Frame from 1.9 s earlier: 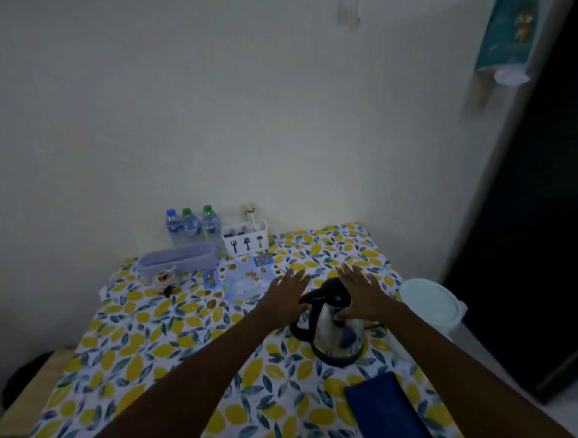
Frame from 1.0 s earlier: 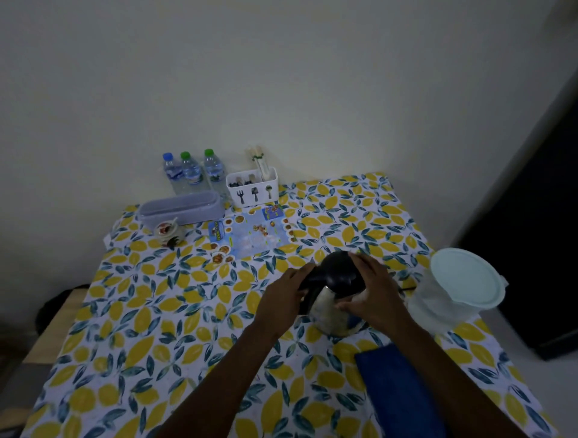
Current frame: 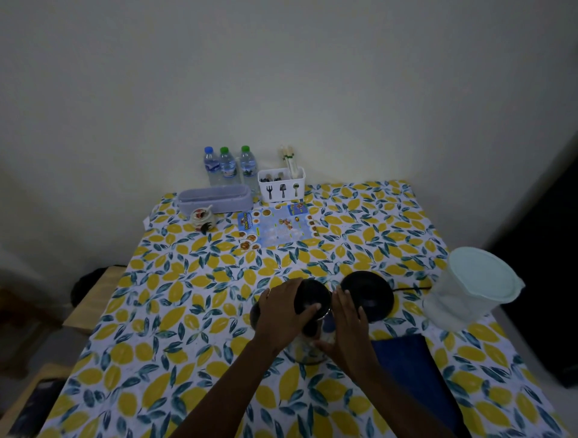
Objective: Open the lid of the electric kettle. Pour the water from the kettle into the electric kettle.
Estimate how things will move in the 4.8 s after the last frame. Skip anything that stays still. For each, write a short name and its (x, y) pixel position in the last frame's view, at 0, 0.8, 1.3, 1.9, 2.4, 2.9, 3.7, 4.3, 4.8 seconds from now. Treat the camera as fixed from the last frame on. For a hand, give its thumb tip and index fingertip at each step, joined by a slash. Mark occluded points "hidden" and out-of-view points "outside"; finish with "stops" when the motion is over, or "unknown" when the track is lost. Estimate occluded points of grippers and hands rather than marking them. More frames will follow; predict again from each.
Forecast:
clear plastic pitcher with mint lid: (469, 289) (469, 289) (469, 289) (469, 289) (469, 285) (467, 288) (414, 296) (370, 274) (364, 275)
left hand: (317, 303)/(300, 277) (259, 296)/(259, 283) (263, 309)/(257, 286) (457, 312)/(456, 287) (490, 314)/(491, 270) (483, 308)/(494, 270) (443, 325)/(444, 271) (383, 298)/(365, 248) (372, 296)/(343, 253)
right hand: (308, 338)/(337, 296) (313, 342)/(316, 299) (326, 339)/(340, 302) (499, 336)/(520, 311) (515, 279)/(509, 277) (503, 269)/(511, 288) (445, 267)/(459, 287) (375, 233)/(396, 245) (357, 237)/(384, 244)

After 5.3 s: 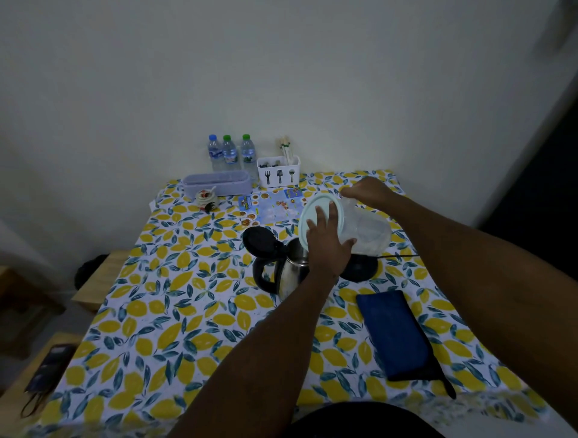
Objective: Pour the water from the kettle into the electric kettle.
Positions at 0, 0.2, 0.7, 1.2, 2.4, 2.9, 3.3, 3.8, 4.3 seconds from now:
clear plastic pitcher with mint lid: (348, 227) (351, 226) (357, 229) (358, 230) (373, 244) (426, 253) (429, 241) (432, 244) (435, 245)
left hand: (355, 240)/(330, 205) (358, 240)/(332, 205) (364, 244)/(338, 207) (365, 245)/(338, 208) (384, 257)/(385, 217) (436, 266)/(448, 234) (442, 257)/(450, 227) (450, 260)/(453, 231) (415, 260)/(415, 240)
right hand: (341, 195)/(362, 195) (344, 194)/(364, 196) (349, 195)/(368, 203) (351, 196)/(369, 200) (395, 214)/(402, 225) (458, 235)/(462, 244) (459, 227)/(458, 232) (465, 231)/(458, 239) (446, 260)/(458, 245)

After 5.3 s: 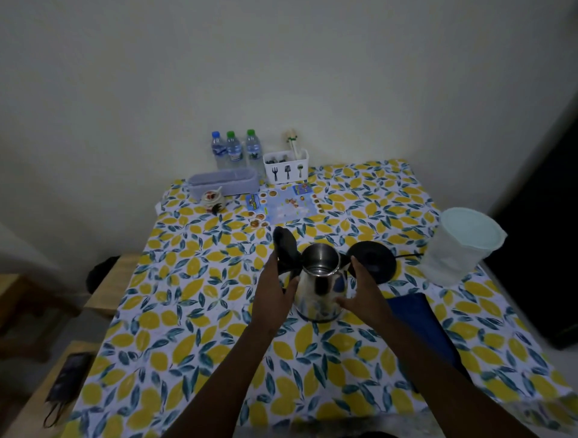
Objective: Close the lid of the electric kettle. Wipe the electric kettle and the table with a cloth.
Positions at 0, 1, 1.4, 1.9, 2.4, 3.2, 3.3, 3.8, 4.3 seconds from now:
dark blue cloth: (428, 336) (428, 336) (428, 336) (420, 338) (411, 326) (316, 259) (314, 253) (319, 250) (346, 276)
left hand: (299, 274)/(284, 248) (329, 261)/(324, 242) (375, 306)/(378, 288) (385, 334)/(384, 317) (371, 305)/(371, 290) (297, 264)/(294, 254) stops
right hand: (332, 299)/(352, 258) (341, 307)/(353, 263) (382, 321)/(396, 289) (403, 343)/(408, 322) (405, 314)/(402, 306) (302, 261)/(311, 243) (301, 270)/(307, 249) (307, 239)/(312, 244) (346, 264)/(339, 258)

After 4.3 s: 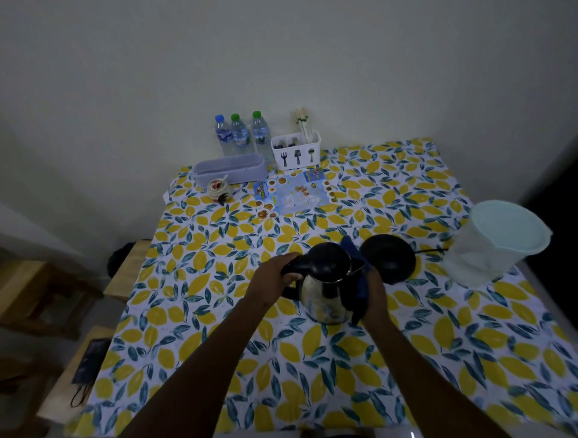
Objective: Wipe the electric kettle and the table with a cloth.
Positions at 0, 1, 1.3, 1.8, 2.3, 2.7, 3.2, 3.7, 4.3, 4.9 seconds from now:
steel electric kettle with black lid and handle: (327, 285) (322, 270) (320, 249) stops
dark blue cloth: (357, 280) (368, 308) (371, 307) (365, 308) (307, 322) (322, 330) (314, 326) (336, 328) (372, 313) (374, 333)
left hand: (302, 271)/(300, 254) (286, 265)/(283, 252) (287, 246)/(288, 239) (282, 288)/(267, 264) (280, 358)/(255, 317) (281, 357)/(255, 317) (280, 358)/(254, 317) (280, 358)/(254, 317) (305, 373)/(282, 324) (305, 372)/(282, 324)
right hand: (357, 266)/(350, 258) (364, 311)/(375, 291) (353, 308)/(364, 284) (347, 307)/(355, 287) (293, 329)/(292, 307) (309, 336)/(305, 314) (304, 332)/(298, 309) (329, 330)/(321, 311) (362, 314)/(356, 293) (365, 335)/(356, 316)

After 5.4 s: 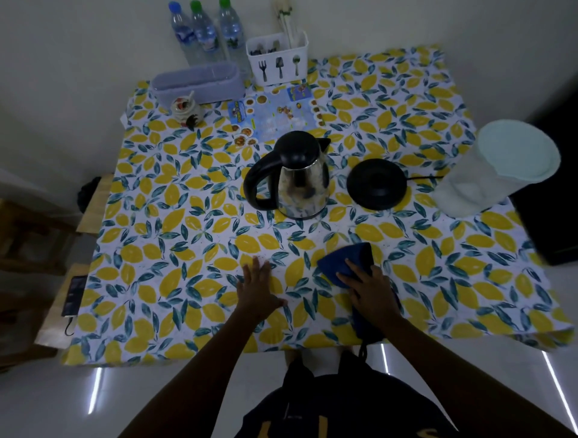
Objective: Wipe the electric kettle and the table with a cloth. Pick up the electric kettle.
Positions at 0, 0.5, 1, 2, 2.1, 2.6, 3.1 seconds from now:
steel electric kettle with black lid and handle: (301, 176) (301, 176) (301, 176) (308, 172) (318, 162) (388, 160) (386, 160)
dark blue cloth: (359, 284) (403, 277) stops
left hand: (288, 300)/(266, 261) (335, 291)/(331, 256) (322, 257)/(317, 228) (271, 170)/(271, 146) (283, 158)/(285, 134) (356, 146)/(364, 122) (354, 146)/(352, 117)
right hand: (352, 290)/(342, 274) (385, 281)/(401, 254) (357, 235)/(364, 211) (298, 170)/(303, 132) (313, 159)/(319, 119) (383, 154)/(400, 119) (380, 147)/(400, 113)

